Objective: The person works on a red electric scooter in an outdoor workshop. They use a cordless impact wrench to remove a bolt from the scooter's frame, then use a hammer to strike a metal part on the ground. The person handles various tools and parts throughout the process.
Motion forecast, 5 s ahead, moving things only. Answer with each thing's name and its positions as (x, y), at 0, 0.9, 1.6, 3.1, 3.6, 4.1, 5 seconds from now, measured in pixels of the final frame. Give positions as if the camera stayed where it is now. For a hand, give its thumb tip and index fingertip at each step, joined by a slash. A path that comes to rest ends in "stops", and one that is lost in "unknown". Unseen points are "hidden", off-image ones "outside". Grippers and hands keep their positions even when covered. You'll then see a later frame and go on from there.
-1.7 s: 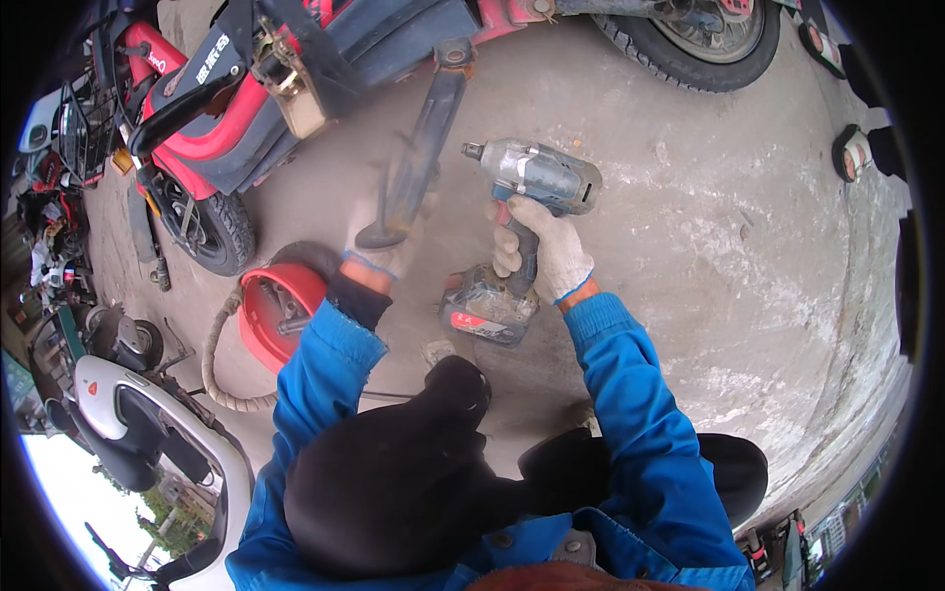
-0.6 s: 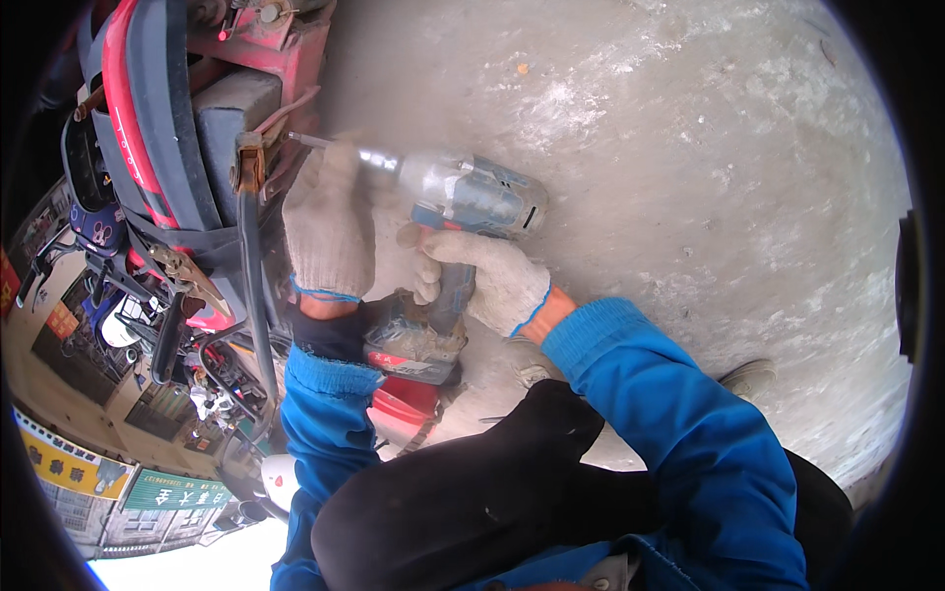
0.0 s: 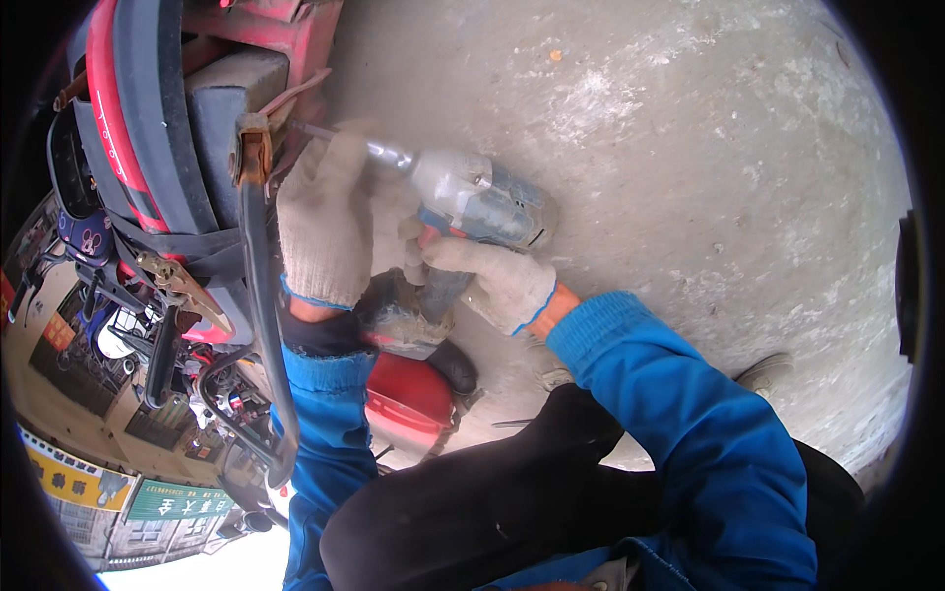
cordless impact wrench: (458, 239) (461, 241) (473, 239) (728, 163) (715, 142) stops
rusty metal kickstand: (263, 295) (269, 295) (279, 284) (540, 218) stops
left hand: (344, 136)/(381, 131) (238, 287)/(310, 227) (226, 222)/(292, 219) (575, 320)/(576, 289) (608, 375)/(612, 362) (614, 376)/(617, 365) (626, 343)/(633, 325)
right hand: (427, 251)/(410, 236) (427, 253)/(426, 259) (433, 249)/(441, 257) (739, 134)/(759, 111) unknown

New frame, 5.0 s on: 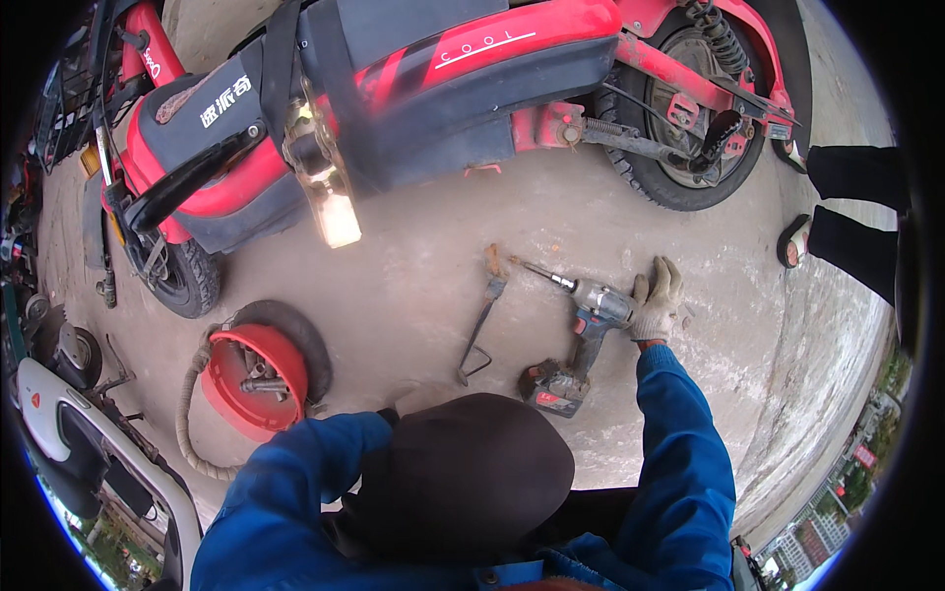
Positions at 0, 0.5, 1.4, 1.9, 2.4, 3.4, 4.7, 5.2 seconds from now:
rusty metal kickstand: (484, 313) (484, 313) (484, 313) (483, 296) (497, 332) (457, 318) (456, 309) (465, 320)
left hand: (459, 416)/(468, 405) (428, 422)/(435, 406) (447, 413)/(446, 390) (493, 299)/(473, 269) (504, 338)/(500, 295) (451, 322)/(448, 307) (467, 354)/(442, 332) (463, 375)/(449, 340)
right hand: (643, 280)/(659, 258) (643, 300)/(654, 259) (642, 306)/(654, 262) (634, 297)/(651, 254) (628, 298)/(650, 250) (630, 301)/(652, 253) (638, 295)/(649, 258) (650, 286)/(652, 253)

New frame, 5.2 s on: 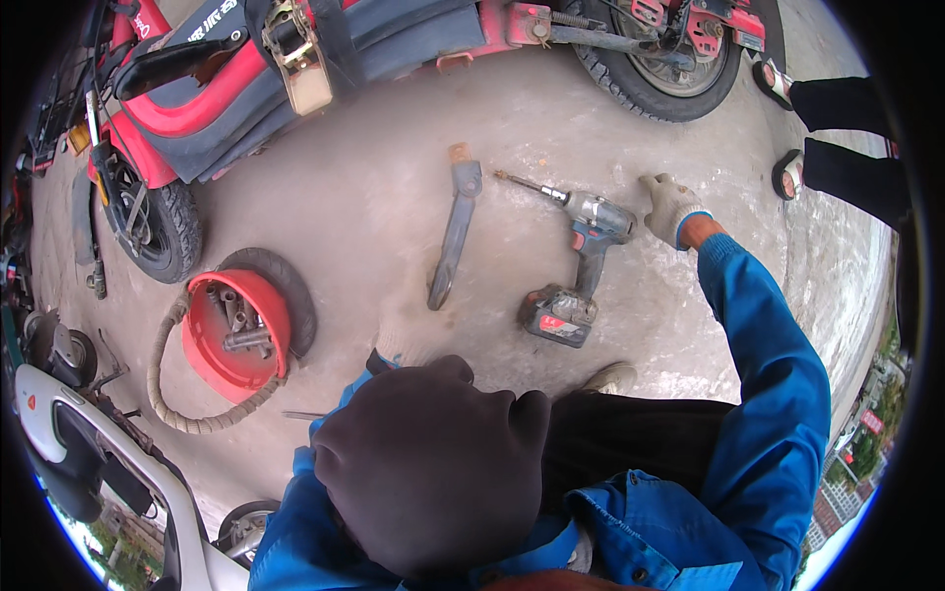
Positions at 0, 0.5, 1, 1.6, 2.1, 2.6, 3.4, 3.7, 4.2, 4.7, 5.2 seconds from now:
rusty metal kickstand: (456, 229) (528, 215) (540, 219) (549, 203) (560, 227) (548, 229) (520, 218) (520, 219) (517, 224) (511, 224) (494, 198)
left hand: (459, 299)/(441, 261) (476, 289)/(487, 238) (499, 295)/(504, 243) (516, 256)/(509, 235) (522, 277)/(525, 263) (517, 276)/(514, 260) (477, 271)/(472, 258) (465, 269)/(466, 256) (466, 262)/(475, 254) (471, 256)/(496, 250) (480, 248)/(496, 228)
right hand: (649, 211)/(648, 179) (574, 136)/(556, 128) (595, 137)/(576, 125) (633, 115)/(598, 97) (629, 111)/(601, 128) (606, 117)/(580, 140) (594, 98)/(541, 109) (586, 111)/(533, 118) (573, 126)/(542, 123) (568, 124)/(541, 122) (502, 146)/(494, 120)

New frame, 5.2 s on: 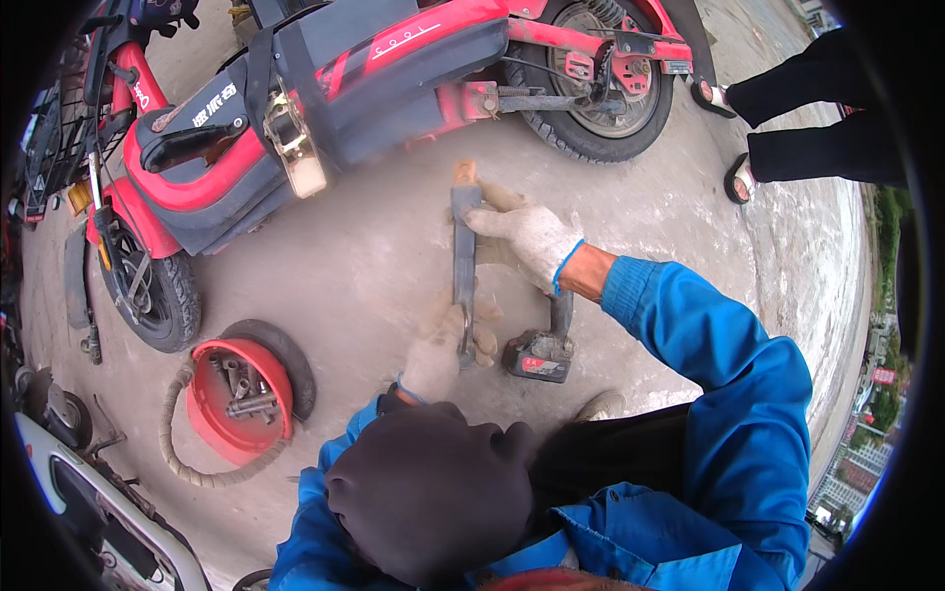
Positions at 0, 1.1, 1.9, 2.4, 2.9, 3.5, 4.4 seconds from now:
rusty metal kickstand: (465, 259) (455, 237) (436, 278) (418, 283) (408, 284) (408, 293) (469, 320)
left hand: (457, 304)/(470, 285) (442, 256)/(461, 230) (403, 330)/(397, 298) (392, 325)/(387, 299) (390, 324)/(387, 310) (405, 330)/(412, 322) (465, 397)/(477, 392)
right hand: (465, 212)/(458, 189) (431, 172)/(415, 172) (482, 239)/(476, 214) (500, 233)/(491, 206) (523, 233)/(506, 206) (541, 230)/(527, 202) (492, 259)/(459, 227)

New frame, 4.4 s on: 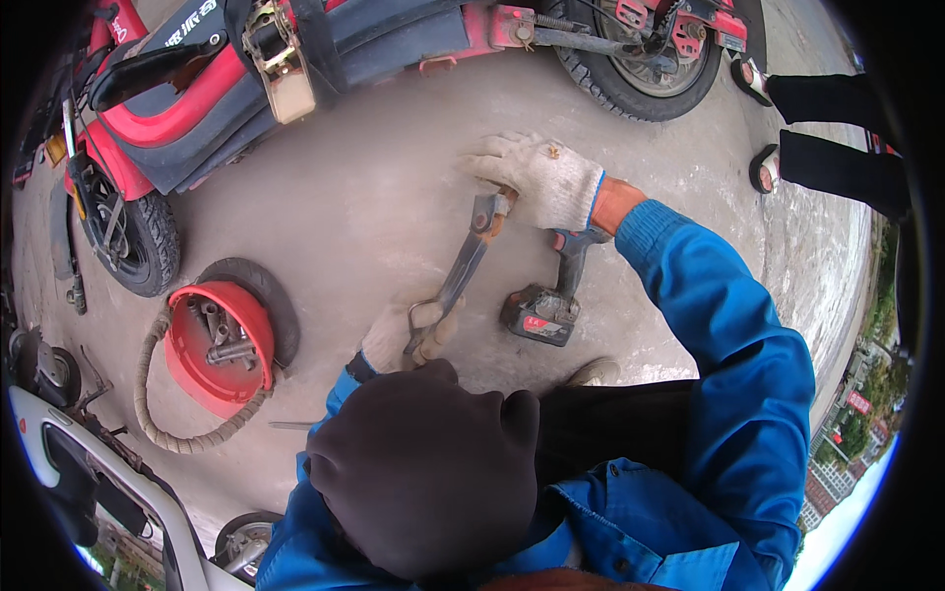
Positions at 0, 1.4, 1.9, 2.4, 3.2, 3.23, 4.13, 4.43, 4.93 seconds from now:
rusty metal kickstand: (467, 266) (393, 240) (388, 238) (374, 204) stops
left hand: (459, 358)/(471, 351) (388, 291)/(370, 280) (372, 302)/(354, 294) (314, 365)/(302, 352) outside outside outside outside outside
right hand: (500, 204)/(465, 164) (464, 190)/(431, 139) (461, 198)/(428, 145) (476, 147)/(471, 109) (574, 176)/(577, 115) (576, 175)/(579, 115) (684, 60)/(691, 57) outside outside

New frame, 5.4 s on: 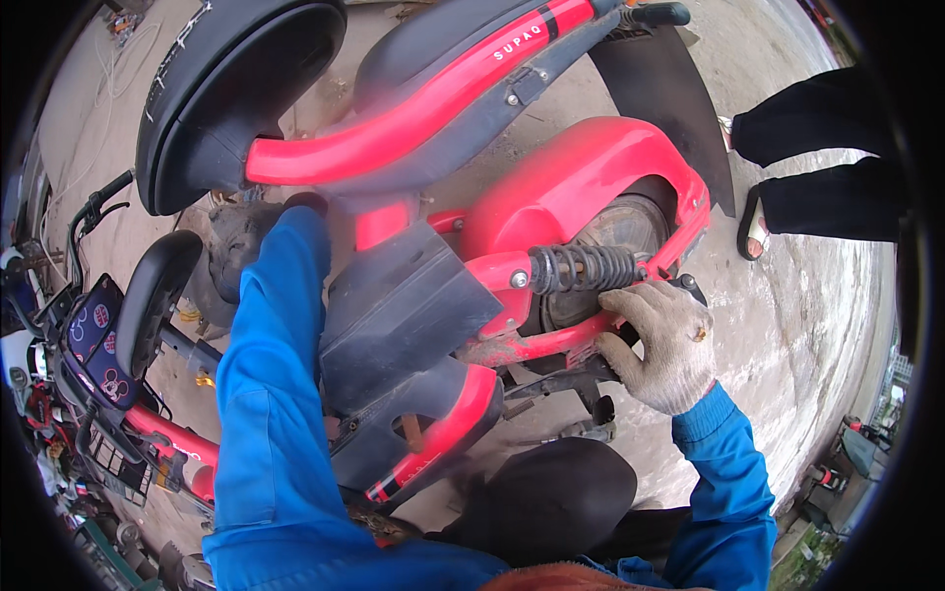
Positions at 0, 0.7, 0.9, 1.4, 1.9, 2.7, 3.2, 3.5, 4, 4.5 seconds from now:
rusty metal kickstand: (450, 472) (450, 472) (450, 472) (450, 472) (450, 472) (445, 460) (447, 487) stops
wooden-handled ball-peen hammer: hidden hidden (236, 213) (144, 423) outside (562, 471) (547, 477) stops
left hand: (319, 186)/(308, 177) (305, 224)/(301, 204) (248, 248)/(240, 243) (133, 538)/(124, 528) outside (457, 480)/(451, 476) (454, 502)/(465, 496) (467, 505)/(459, 498) stops
right hand: (606, 337)/(611, 300) (599, 326)/(608, 303) (586, 326)/(601, 307) (581, 414)/(596, 381) outside (550, 481)/(554, 472) (529, 483)/(535, 477) stops

